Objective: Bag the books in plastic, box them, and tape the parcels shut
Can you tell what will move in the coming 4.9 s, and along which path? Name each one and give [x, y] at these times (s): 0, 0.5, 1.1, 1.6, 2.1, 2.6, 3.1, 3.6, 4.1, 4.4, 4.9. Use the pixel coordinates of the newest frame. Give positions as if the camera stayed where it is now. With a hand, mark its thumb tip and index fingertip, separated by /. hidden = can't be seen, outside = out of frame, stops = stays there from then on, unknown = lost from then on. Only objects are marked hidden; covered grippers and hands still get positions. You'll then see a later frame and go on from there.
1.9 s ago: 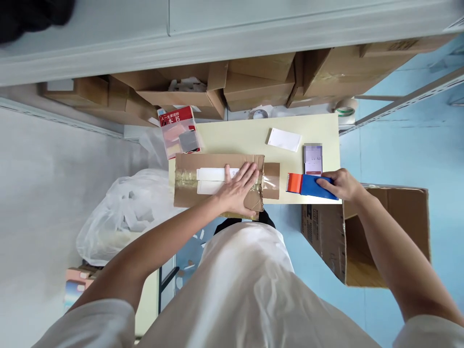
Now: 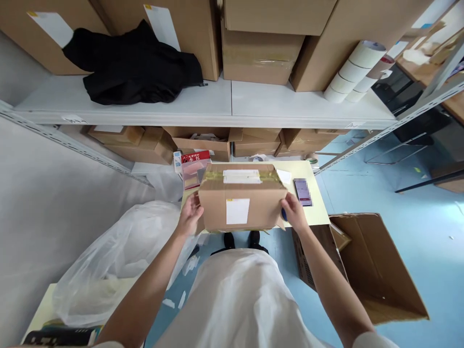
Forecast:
brown cardboard box with white labels: [241, 196] [235, 200] [236, 199] [237, 209] [238, 204] [244, 196] [253, 197] [248, 195] [251, 197] stops
red book in plastic bag: [195, 168] [195, 168] [195, 168] [195, 168] [195, 168] [195, 168] [195, 168] [195, 168] [198, 169] [199, 166] [144, 138]
left hand: [202, 206]/[202, 193] [206, 193]/[201, 183] [188, 215]/[181, 200] [185, 185]/[179, 172] [212, 227]/[202, 196] [223, 227]/[208, 194] [233, 226]/[216, 196] [187, 186]/[186, 190] [197, 181]/[187, 177] [190, 175]/[184, 173] [123, 170]/[102, 157]
right hand: [280, 199]/[279, 193] [266, 192]/[267, 187] [286, 221]/[285, 211] [289, 189]/[289, 186] [274, 210]/[271, 204] [271, 185]/[264, 171] [275, 223]/[289, 193] [268, 218]/[283, 195] [265, 218]/[281, 195] [264, 216]/[280, 194] [269, 219]/[284, 197]

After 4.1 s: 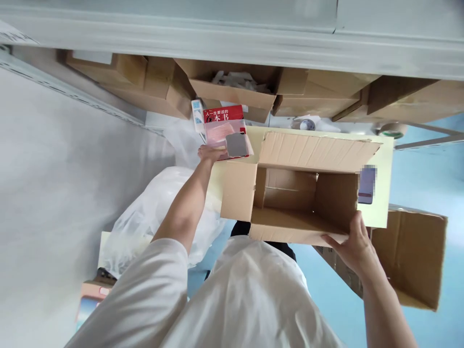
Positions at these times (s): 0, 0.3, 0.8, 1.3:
brown cardboard box with white labels: [303, 193] [305, 194] [312, 209] [317, 221]
red book in plastic bag: [226, 132] [228, 131] [125, 117] [345, 218]
left hand: [226, 152]/[212, 145] [218, 146]/[210, 141] [93, 216]/[10, 189] [316, 228]/[333, 208]
right hand: [323, 232]/[359, 207] [325, 232]/[359, 208] [335, 244]/[369, 217] [343, 249]/[379, 223]

